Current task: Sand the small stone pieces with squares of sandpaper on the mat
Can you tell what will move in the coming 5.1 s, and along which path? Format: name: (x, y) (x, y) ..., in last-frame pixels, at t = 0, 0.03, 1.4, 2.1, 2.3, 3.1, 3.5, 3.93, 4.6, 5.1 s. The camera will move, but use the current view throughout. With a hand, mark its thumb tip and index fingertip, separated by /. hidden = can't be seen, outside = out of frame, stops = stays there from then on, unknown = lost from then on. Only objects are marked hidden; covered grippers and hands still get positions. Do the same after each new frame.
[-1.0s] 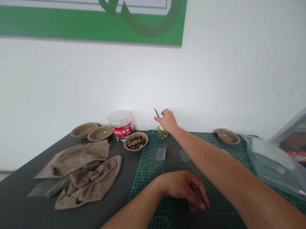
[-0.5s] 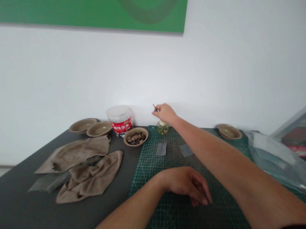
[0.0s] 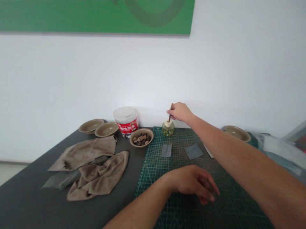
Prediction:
bunch of brown reed sticks: (171, 113) (171, 112) (173, 114) (172, 111) (171, 114) (224, 141) (221, 146) (221, 147) (221, 149) (222, 145)
left hand: (217, 206)/(220, 195) (217, 204)/(219, 193) (203, 158)/(197, 154) (203, 162)/(202, 156) (201, 156)/(200, 156) (201, 156)/(198, 150) (201, 156)/(197, 149) (204, 159)/(199, 150) (204, 161)/(201, 153) (205, 160)/(201, 154)
right hand: (168, 111)/(171, 114) (168, 111)/(170, 114) (169, 114)/(171, 116) (169, 111)/(171, 113) (168, 114)/(170, 115) (238, 134)/(235, 136) (235, 139)/(230, 142) (232, 140)/(226, 143) (230, 141)/(226, 144) (237, 138)/(235, 139)

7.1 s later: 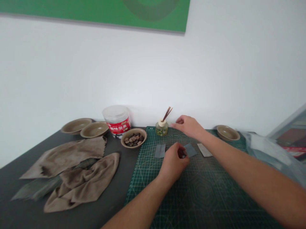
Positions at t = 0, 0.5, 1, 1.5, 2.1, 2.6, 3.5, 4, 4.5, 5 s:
worn gray-brown sandpaper piece: hidden (228, 153) (228, 153) (228, 153) (228, 153) (228, 153) (228, 153) (224, 148) (218, 145) (223, 152)
left hand: (186, 158)/(186, 153) (187, 160)/(186, 155) (191, 164)/(190, 155) (192, 165)/(192, 162) (199, 176)/(197, 177) (200, 174)/(202, 158) (199, 180)/(200, 176) (199, 175)/(197, 177) (197, 173)/(196, 175) (196, 174)/(196, 174)
right hand: (172, 126)/(177, 124) (187, 159)/(188, 156) (202, 143)/(201, 141) (221, 131)/(222, 132) (203, 128)/(204, 129) (130, 140)/(130, 140) (153, 129)/(155, 130) (218, 147)/(221, 146) (215, 144)/(221, 143) (219, 149)/(226, 153)

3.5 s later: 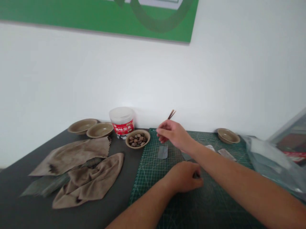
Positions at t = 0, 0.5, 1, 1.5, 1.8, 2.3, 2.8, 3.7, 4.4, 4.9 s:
worn gray-brown sandpaper piece: (227, 155) (225, 150) (219, 148) (224, 155) (214, 168) (196, 161) (192, 153) (203, 144) (204, 156) (201, 152)
small brown stone piece: (158, 133) hidden hidden hidden hidden hidden hidden (198, 155) (196, 155) (194, 153)
left hand: (202, 181)/(202, 177) (201, 176)/(199, 178) (199, 174)/(198, 176) (198, 175)/(198, 175) (211, 181)/(206, 169) (201, 169)/(197, 161) (194, 158)/(190, 160) (198, 159)/(198, 157) (197, 157)/(192, 152) (196, 155)/(193, 152)
right hand: (157, 131)/(159, 131) (219, 150)/(221, 148) (216, 147)/(221, 146) (220, 151)/(226, 156) (211, 156)/(211, 158) (200, 161)/(197, 154) (198, 160)/(197, 163) (206, 147)/(201, 145) (203, 153)/(202, 154) (201, 155)/(199, 156)

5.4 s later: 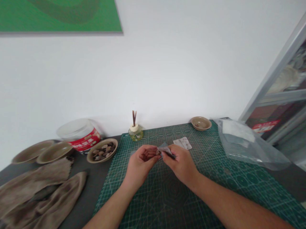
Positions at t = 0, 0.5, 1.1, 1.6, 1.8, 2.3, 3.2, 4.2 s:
left hand: (160, 157)/(156, 150) (161, 159)/(159, 153) (161, 158)/(158, 152) (161, 158)/(158, 152) (157, 153)/(154, 147) (159, 153)/(158, 153) (159, 158)/(160, 156) (160, 160)/(162, 160)

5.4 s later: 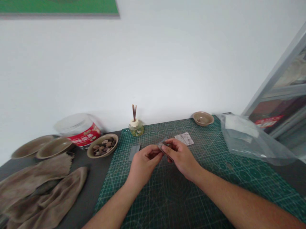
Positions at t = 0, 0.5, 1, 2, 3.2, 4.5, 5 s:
worn gray-brown sandpaper piece: (165, 147) (163, 147) (166, 145) (170, 142) (162, 151) stops
left hand: (163, 153)/(164, 152) (162, 154)/(162, 152) (161, 153)/(161, 153) (161, 153)/(158, 151) (160, 152)/(158, 157) (160, 149)/(156, 152) (160, 152)/(156, 154)
right hand: (163, 147)/(163, 146) (163, 147)/(163, 145) (164, 147)/(163, 145) (169, 140)/(171, 136) (165, 154)/(155, 144) (167, 153)/(158, 142) (165, 156)/(155, 145)

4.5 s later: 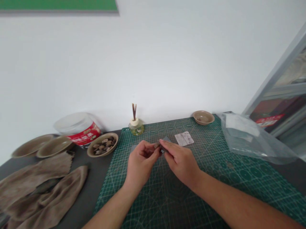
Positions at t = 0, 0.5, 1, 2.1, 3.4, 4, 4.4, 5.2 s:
worn gray-brown sandpaper piece: (163, 148) (161, 150) (161, 151) (160, 150) (166, 145) (162, 148) (161, 148) (168, 152)
left hand: (161, 148)/(157, 151) (160, 151)/(157, 153) (160, 151)/(156, 154) (160, 150)/(157, 152) (156, 148)/(151, 149) (159, 149)/(158, 147) (160, 149)/(157, 152) (156, 146)/(153, 139)
right hand: (167, 152)/(158, 141) (165, 155)/(156, 143) (165, 156)/(155, 145) (166, 155)/(157, 144) (169, 150)/(161, 140) (167, 156)/(156, 143) (167, 154)/(156, 143) (170, 151)/(167, 146)

